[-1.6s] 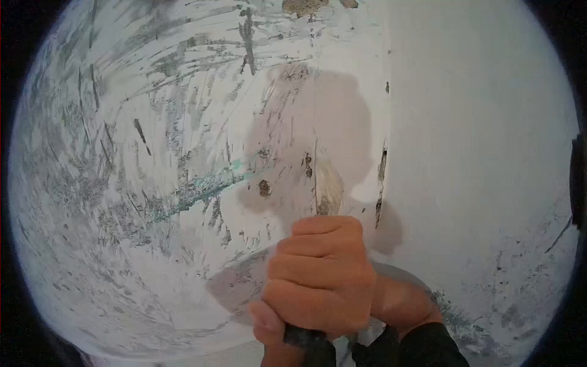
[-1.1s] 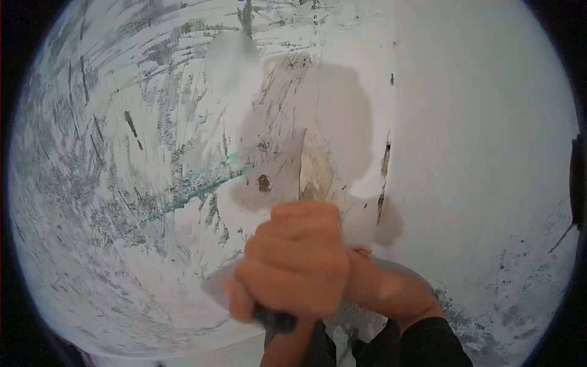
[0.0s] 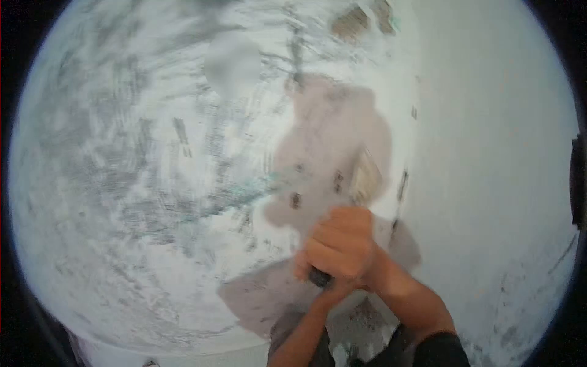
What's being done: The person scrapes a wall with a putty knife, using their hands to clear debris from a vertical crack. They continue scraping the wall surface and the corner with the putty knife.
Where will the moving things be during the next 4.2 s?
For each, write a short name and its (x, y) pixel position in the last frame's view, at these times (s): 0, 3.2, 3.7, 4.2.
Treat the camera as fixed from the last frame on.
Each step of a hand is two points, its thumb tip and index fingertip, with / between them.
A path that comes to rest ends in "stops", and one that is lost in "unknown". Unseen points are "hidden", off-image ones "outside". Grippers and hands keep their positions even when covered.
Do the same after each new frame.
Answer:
putty knife with black handle: (361, 197) (353, 334) (379, 265) (349, 222)
left hand: (359, 277)/(363, 270) (353, 324)/(353, 308) (371, 218)/(361, 235) (347, 168)/(332, 182)
right hand: (304, 258)/(322, 254) (366, 358)/(368, 344) (386, 302)/(397, 272) (354, 252)/(362, 217)

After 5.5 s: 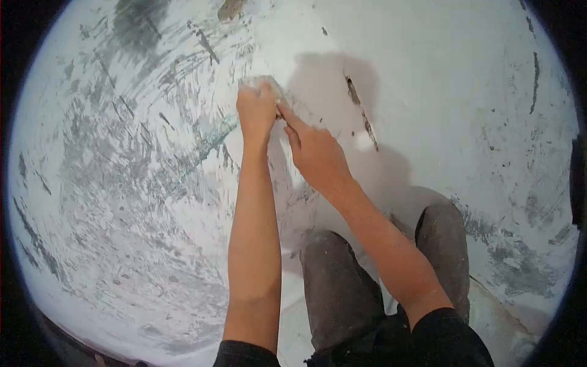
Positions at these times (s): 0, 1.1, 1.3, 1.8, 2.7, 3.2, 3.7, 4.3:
putty knife with black handle: (280, 110) (278, 105) (277, 104) (276, 99) (273, 91) (272, 86) (272, 77) (258, 83)
left hand: (268, 83)/(266, 96) (264, 77)/(260, 88) (263, 77)/(261, 87) (263, 74)/(265, 85) (256, 67)/(260, 78) (257, 59)/(255, 68) (256, 59)/(258, 74) (251, 56)/(254, 72)
right hand: (292, 132)/(286, 111) (289, 124)/(283, 102) (290, 121)/(282, 101) (288, 121)/(281, 103) (285, 108)/(277, 92) (285, 98)/(277, 84) (286, 98)/(276, 83) (272, 100)/(263, 86)

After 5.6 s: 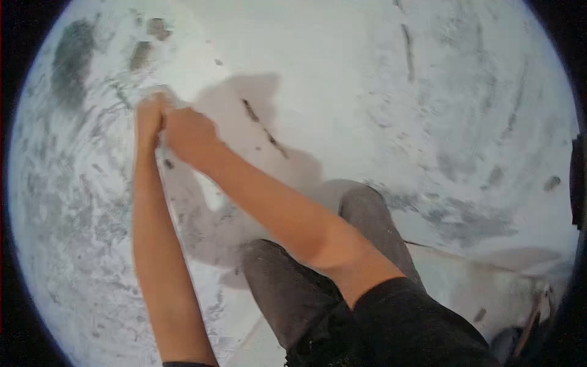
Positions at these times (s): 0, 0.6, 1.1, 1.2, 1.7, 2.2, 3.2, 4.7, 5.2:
putty knife with black handle: (168, 108) (168, 104) (160, 106) (159, 109) (159, 105) (213, 160) (327, 240) (377, 4) (354, 37)
left hand: (157, 90)/(162, 103) (161, 90)/(163, 103) (155, 88)/(159, 101) (153, 93)/(159, 105) (153, 91)/(159, 102) (195, 141)/(205, 148) (307, 249)/(311, 249) (311, 256)/(310, 249) (312, 256)/(309, 249)
right hand: (173, 125)/(171, 121) (178, 124)/(172, 112) (167, 123)/(163, 115) (168, 125)/(163, 118) (170, 123)/(167, 119) (227, 186)/(227, 146) (352, 210)/(352, 229) outside outside

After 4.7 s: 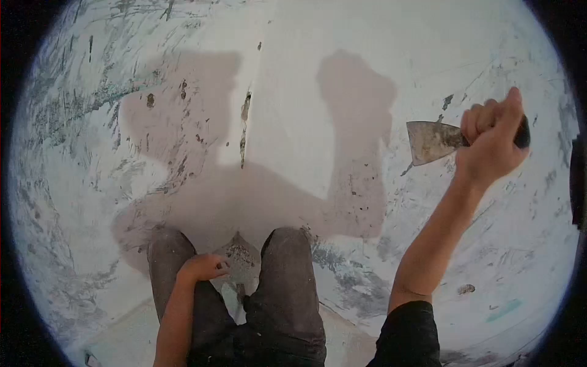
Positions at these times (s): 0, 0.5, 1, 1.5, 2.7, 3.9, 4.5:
putty knife with black handle: (454, 139) (425, 143) (437, 142) (451, 148) (423, 144) (418, 174) (444, 161)
right hand: (499, 87)/(487, 120) (479, 94)/(463, 123) (495, 103)/(471, 136) (495, 106)/(472, 136) (476, 108)/(452, 140) (442, 178)/(396, 171) (515, 164)/(473, 162)

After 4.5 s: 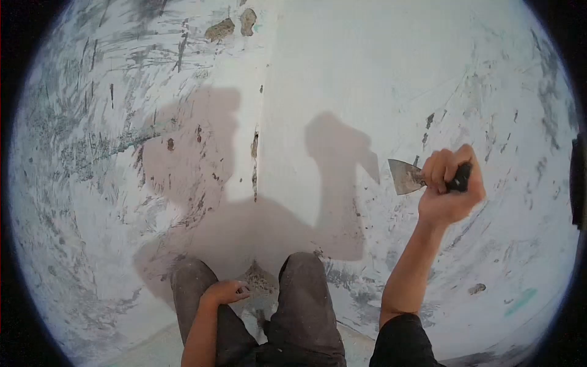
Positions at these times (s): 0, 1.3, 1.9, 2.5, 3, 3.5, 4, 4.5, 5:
putty knife with black handle: (419, 177) (394, 175) (392, 173) (392, 176) (386, 180) (383, 179) (384, 179) (377, 182) (385, 182)
right hand: (482, 167)/(446, 173) (449, 143)/(453, 139) (457, 136)/(463, 131) (449, 137)/(459, 130) (435, 145)/(443, 138) (432, 145)/(440, 143) (422, 148)/(431, 148) (422, 148)/(430, 148) (433, 168)/(438, 165)

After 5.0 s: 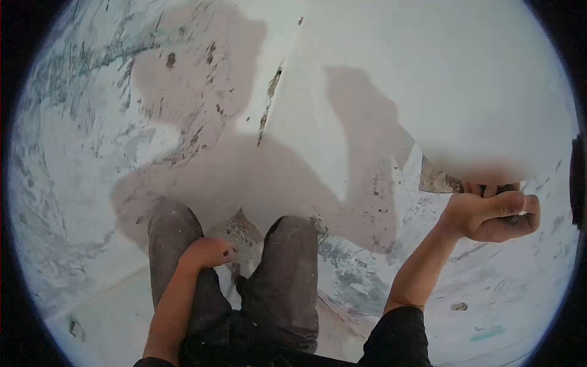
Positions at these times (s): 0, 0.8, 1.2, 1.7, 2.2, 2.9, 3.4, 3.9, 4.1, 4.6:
putty knife with black handle: (455, 183) (445, 183) (424, 181) (430, 180) (420, 182) (410, 183) stops
right hand: (518, 194)/(515, 189) (527, 164)/(532, 159) (503, 159)/(507, 156) (507, 162)/(514, 158) (485, 150)/(493, 144) (473, 151)/(481, 148) (466, 142)/(470, 134) (462, 141)/(468, 136) (470, 148)/(476, 145) (473, 155)/(476, 149)

